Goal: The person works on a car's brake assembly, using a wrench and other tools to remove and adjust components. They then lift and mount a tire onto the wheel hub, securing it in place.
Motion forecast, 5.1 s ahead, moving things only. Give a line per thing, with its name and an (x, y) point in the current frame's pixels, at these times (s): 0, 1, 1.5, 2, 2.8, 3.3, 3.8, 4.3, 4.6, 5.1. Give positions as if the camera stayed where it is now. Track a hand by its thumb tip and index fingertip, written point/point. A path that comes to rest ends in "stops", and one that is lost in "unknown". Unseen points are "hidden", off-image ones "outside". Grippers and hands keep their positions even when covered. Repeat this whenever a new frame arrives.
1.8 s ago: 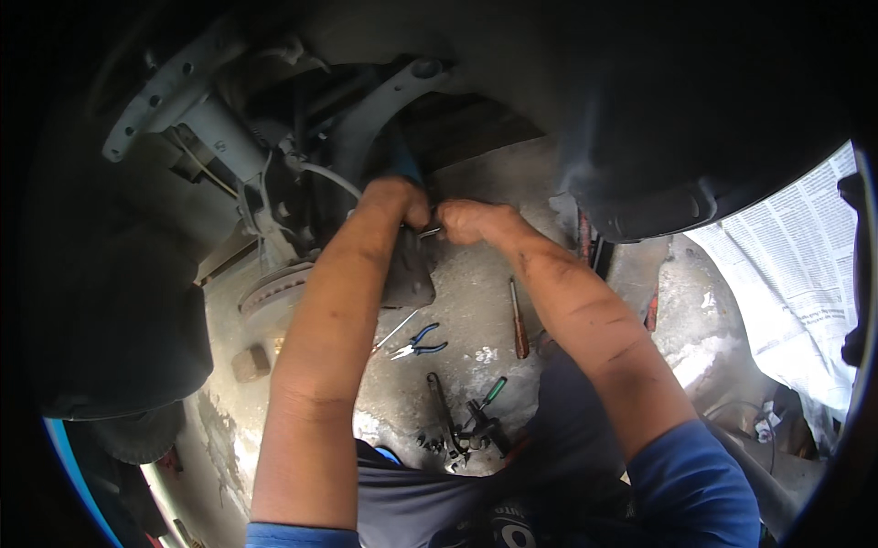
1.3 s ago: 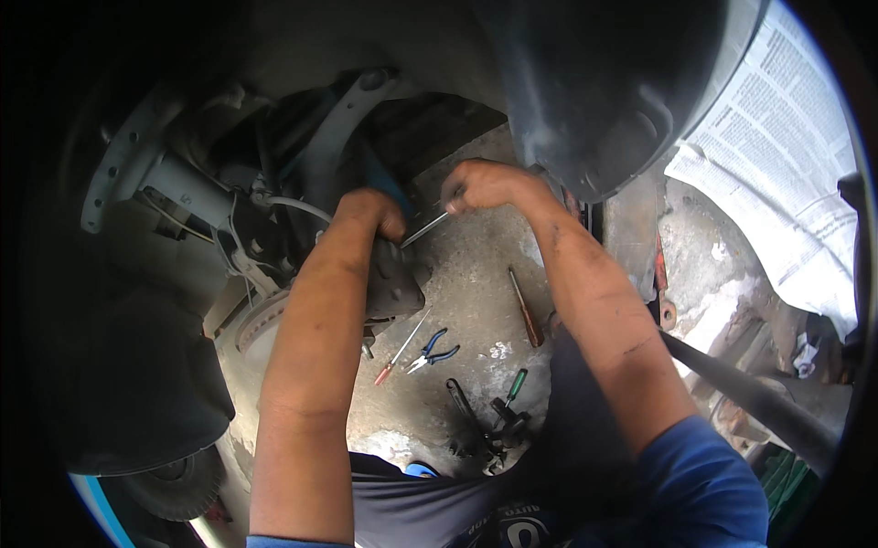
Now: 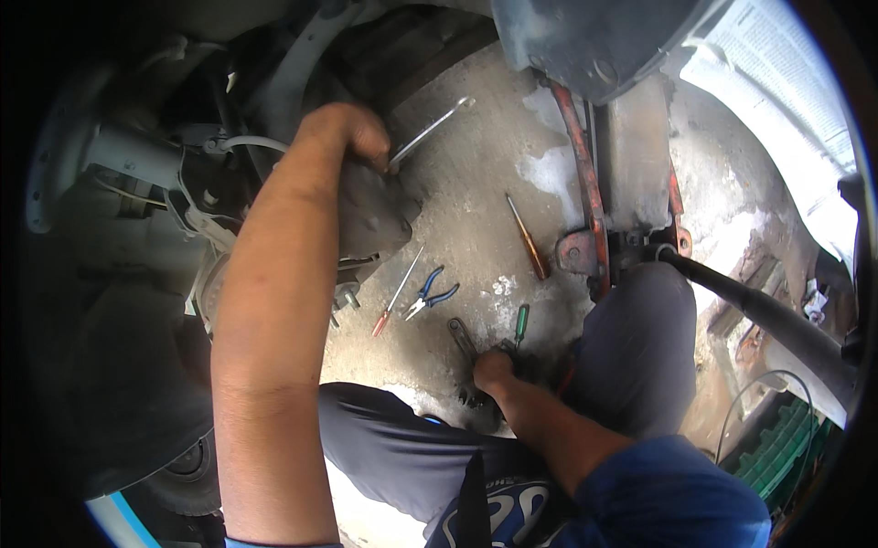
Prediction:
silver combination wrench: (431, 132) (431, 132) (411, 132) (431, 127) (402, 129) (423, 125) (435, 152) (422, 150) (429, 144) (416, 136)
adjustable wrench: (468, 349) (504, 208) (449, 163) (519, 183) (417, 153) (512, 164) (523, 165) (510, 176) stops
right hand: (480, 370)/(482, 367) (488, 182)/(483, 187) (442, 184)/(447, 181) (478, 176)/(478, 178) (453, 189)/(470, 170) (481, 190)/(493, 194) (473, 194)/(488, 196) (460, 202)/(475, 201) stops

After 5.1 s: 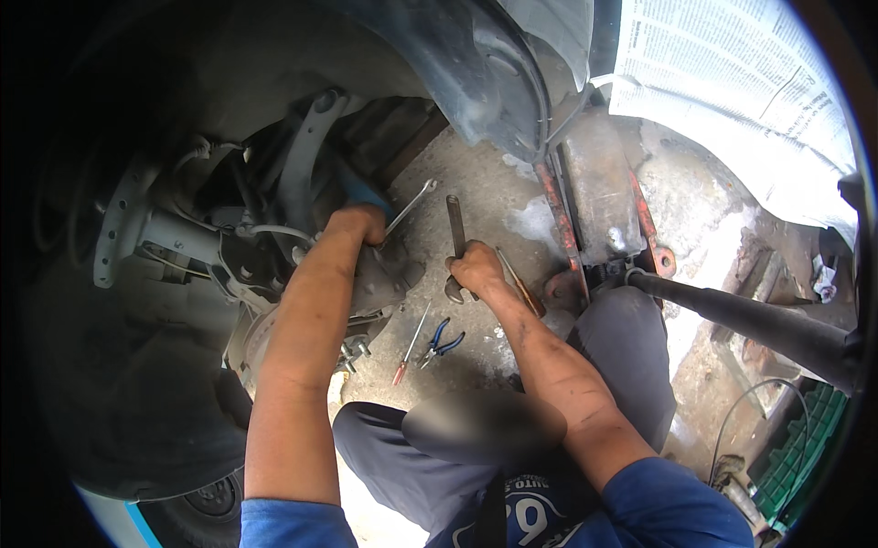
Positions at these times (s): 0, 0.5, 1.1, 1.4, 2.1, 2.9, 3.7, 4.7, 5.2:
adjustable wrench: (458, 242) (454, 244) (479, 237) (487, 236) (453, 243) (466, 242) (495, 265) (479, 271) (479, 271)
left hand: (372, 241)/(371, 232) (377, 245)/(377, 233) (379, 234)/(377, 228) (375, 231)/(377, 228) (373, 247)/(375, 237) (370, 238)/(373, 233) (389, 250)/(384, 234) unknown
right hand: (449, 261)/(463, 262) (445, 263)/(460, 264) (458, 253)/(462, 252) (464, 248)/(466, 247) (455, 258)/(460, 258) (459, 245)/(466, 247) (492, 303)/(504, 285) (516, 429)/(515, 423) (413, 328)/(422, 302)

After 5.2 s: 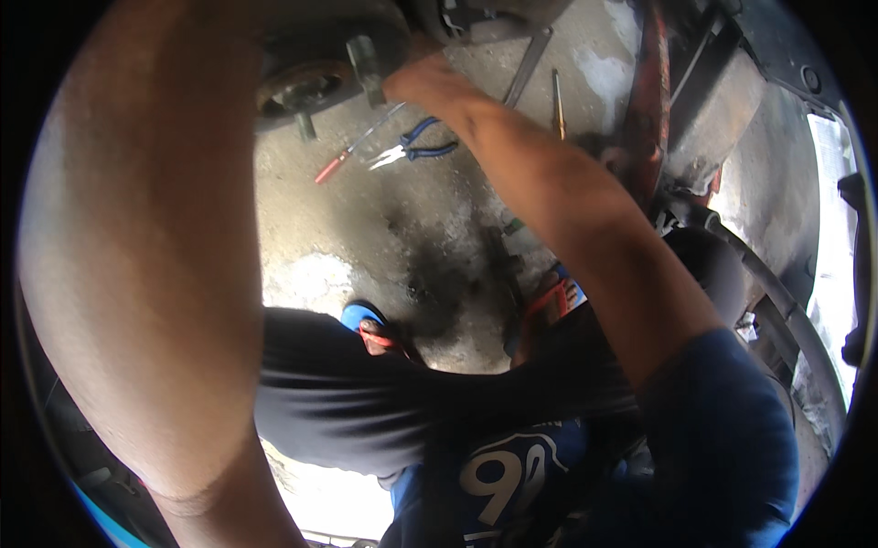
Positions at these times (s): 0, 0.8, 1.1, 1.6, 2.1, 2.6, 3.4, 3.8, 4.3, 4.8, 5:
silver combination wrench: hidden hidden outside outside outside (667, 247) (467, 135) (543, 300) (525, 289) stops
adjustable wrench: (523, 75) (523, 75) (523, 75) (523, 75) (523, 75) (523, 75) (523, 75) (523, 75) (517, 89) (487, 192) (467, 224)
blue-handled pliers: (409, 145) (409, 145) (409, 145) (409, 145) (409, 145) (409, 145) (439, 146) hidden hidden hidden hidden
amber-handled screwdriver: (560, 110) (560, 110) (560, 110) (560, 110) (560, 110) (560, 110) (560, 110) (560, 110) (560, 110) (560, 110) (575, 151)
small flat metal piece: hidden (564, 146) (620, 279) (707, 353) (705, 325) hidden hidden hidden hidden hidden hidden
right hand: (384, 110)/(408, 82) (583, 184)/(581, 151) (620, 300)/(621, 282) (694, 357)/(700, 362) (698, 330)/(702, 330) (821, 158)/(818, 123) (664, 115)/(654, 45) (651, 160)/(660, 119) (708, 138)/(705, 86) (701, 98)/(694, 48) (671, 103)/(663, 55)

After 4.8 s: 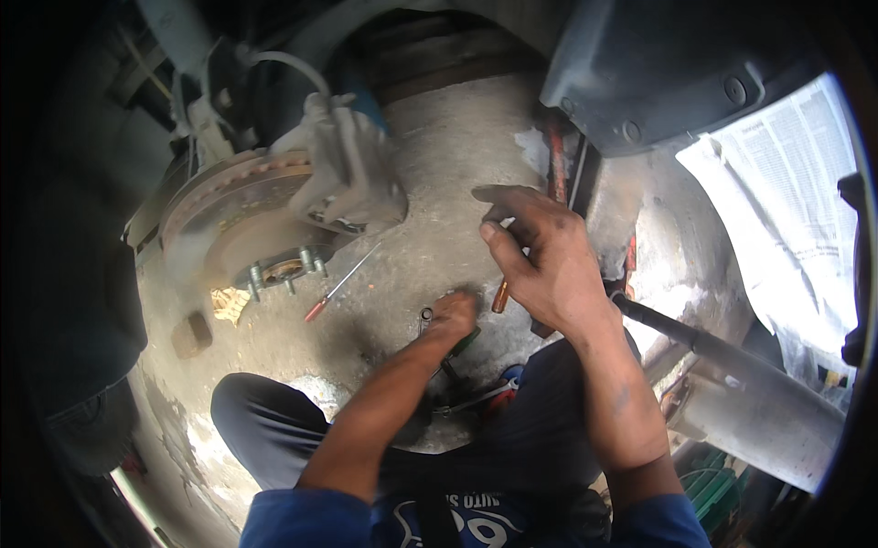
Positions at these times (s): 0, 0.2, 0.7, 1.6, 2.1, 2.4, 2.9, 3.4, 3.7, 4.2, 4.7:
adjustable wrench: (429, 326) (417, 353) (417, 353) (417, 353) (417, 353) hidden hidden hidden hidden hidden hidden
amber-handled screwdriver: (502, 293) (476, 282) hidden hidden hidden hidden hidden hidden hidden hidden hidden
tan patterned rag: (229, 304) (229, 304) (229, 304) (216, 302) (451, 444) hidden hidden hidden hidden hidden hidden
left hand: (466, 318)/(467, 312) (500, 295)/(498, 285) (391, 291)/(391, 289) (263, 311)/(264, 311) (445, 412)/(443, 405) outside unknown
right hand: (488, 231)/(482, 194) (478, 241)/(469, 208) (461, 226)/(451, 208) (334, 237)/(312, 183) (248, 201)/(256, 137) outside unknown

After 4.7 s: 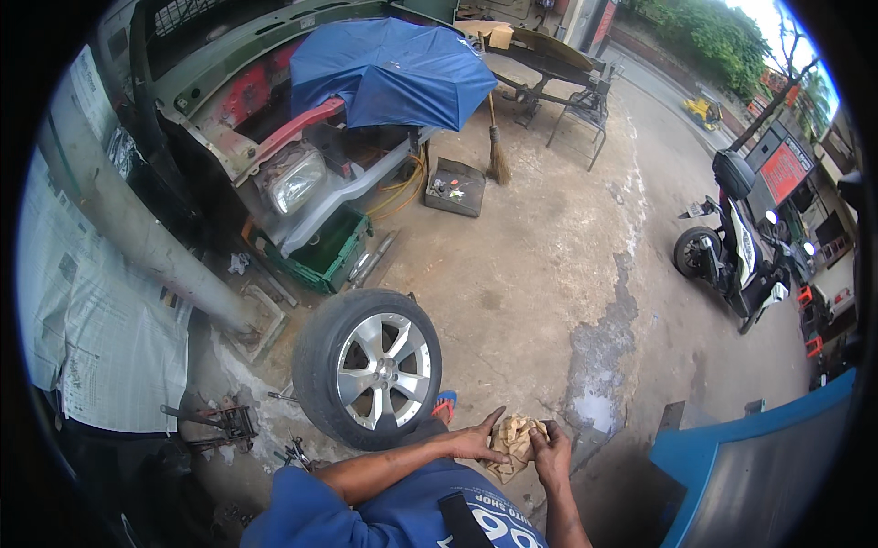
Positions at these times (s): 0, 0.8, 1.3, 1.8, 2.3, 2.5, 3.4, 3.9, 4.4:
tan patterned rag: (513, 445) (406, 188) (328, 121) (325, 153) (337, 151) (335, 145) hidden hidden hidden
left hand: (508, 457)/(505, 422) (388, 207)/(376, 194) (331, 148)/(318, 135) (338, 171)/(323, 161) (339, 169)/(322, 156) (345, 166)/(330, 152) (399, 140)/(397, 127) (404, 143)/(403, 134) (352, 167)/(352, 159)
right hand: (531, 431)/(533, 427) (576, 358)/(574, 359) (558, 261)/(557, 262) (550, 264)/(548, 267) (541, 246)/(541, 251) (544, 269)/(543, 278) (535, 270)/(536, 277) (534, 256)/(533, 262) (543, 254)/(544, 260)

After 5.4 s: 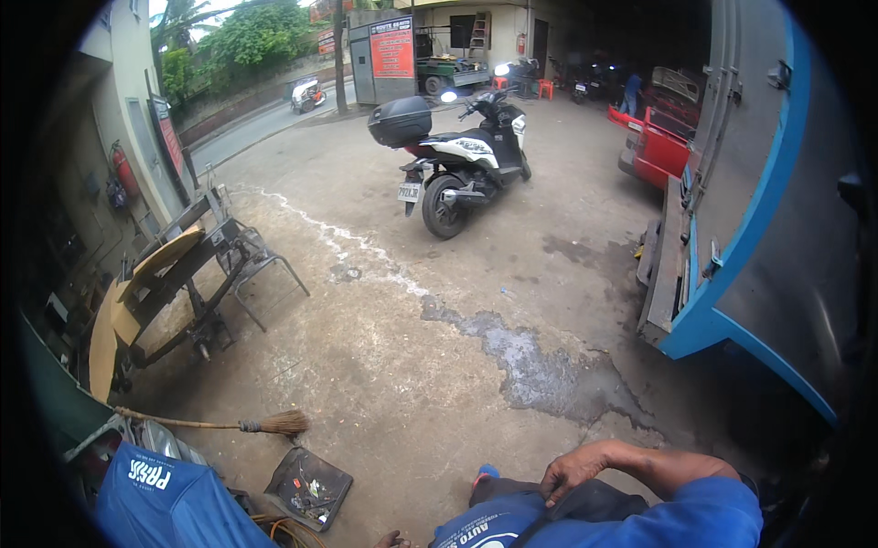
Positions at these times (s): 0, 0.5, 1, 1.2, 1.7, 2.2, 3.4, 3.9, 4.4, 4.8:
left hand: (410, 544)/(399, 533) (497, 401)/(496, 391) (493, 403)/(494, 401) (535, 410)/(540, 407) (573, 445)/(572, 444) (658, 483)/(655, 482) unknown
right hand: (549, 507)/(555, 507) (588, 545)/(581, 546) (476, 546)/outside (420, 542)/(410, 541) outside outside outside stops

